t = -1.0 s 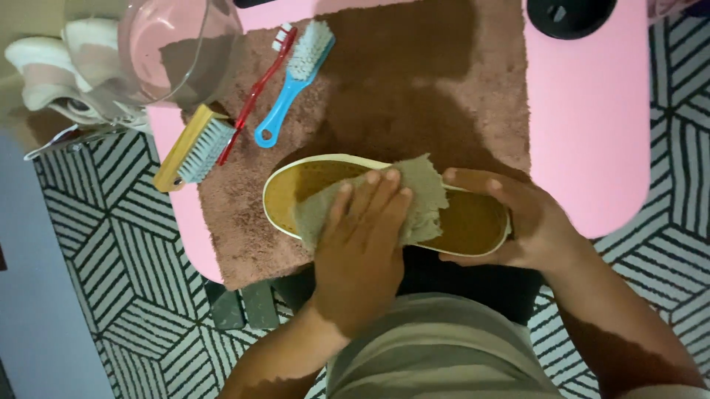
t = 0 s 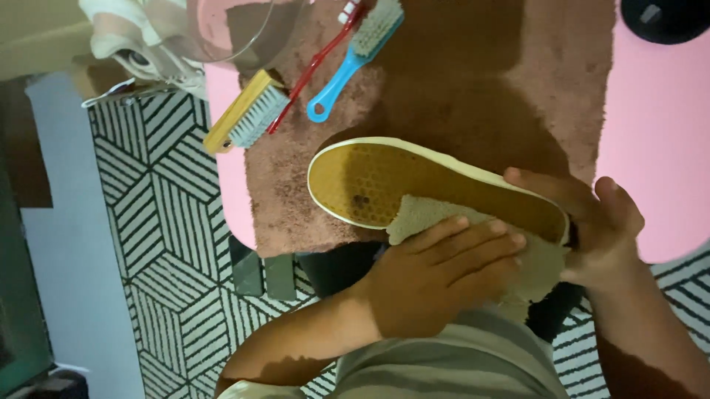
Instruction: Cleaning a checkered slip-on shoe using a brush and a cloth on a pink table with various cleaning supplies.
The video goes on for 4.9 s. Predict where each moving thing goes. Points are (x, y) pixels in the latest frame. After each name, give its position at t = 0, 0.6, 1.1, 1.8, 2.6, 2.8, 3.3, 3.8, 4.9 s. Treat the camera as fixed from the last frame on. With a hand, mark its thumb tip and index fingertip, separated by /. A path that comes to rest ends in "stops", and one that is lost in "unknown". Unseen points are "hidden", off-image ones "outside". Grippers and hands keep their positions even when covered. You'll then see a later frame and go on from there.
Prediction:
checkered slip-on shoe with gum sole: (438, 186) (441, 196) (440, 195) (442, 199) (443, 202) (438, 188) (463, 200) (443, 186) (432, 195)
small grey-beige cloth: (479, 246) (336, 198) (315, 181) (344, 168) (366, 172) (380, 222) (396, 185) (498, 235) (253, 202)
left hand: (481, 282)/(519, 262) (312, 216)/(321, 187) (311, 204)/(319, 170) (337, 194)/(365, 159) (359, 187)/(396, 168) (377, 233)/(419, 221) (399, 204)/(430, 170) (524, 269)/(555, 242) (241, 201)/(243, 173)
right hand: (565, 226)/(560, 177) (496, 263)/(532, 184) (496, 242)/(518, 186) (490, 249)/(518, 195) (486, 247)/(515, 203) (484, 243)/(511, 208) (488, 262)/(584, 185) (556, 281)/(592, 189) (489, 260)/(517, 195)

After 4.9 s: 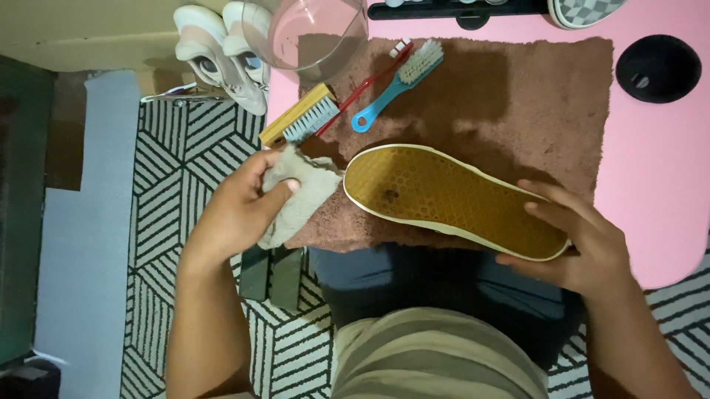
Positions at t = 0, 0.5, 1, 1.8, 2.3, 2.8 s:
checkered slip-on shoe with gum sole: (455, 201) (469, 196) (486, 207) (455, 172) (455, 168) (684, 154)
small grey-beige cloth: (297, 191) (308, 178) (296, 192) stops
left hand: (294, 183)/(297, 162) (308, 187)/(296, 166) (376, 224)/(365, 171) (349, 193)/(365, 186) (354, 198)/(362, 180) (436, 247)/(434, 196)
right hand: (499, 264)/(528, 203) (518, 252)/(543, 197) (576, 194)/(562, 170) (585, 102)/(532, 86) (584, 105)/(567, 105) outside

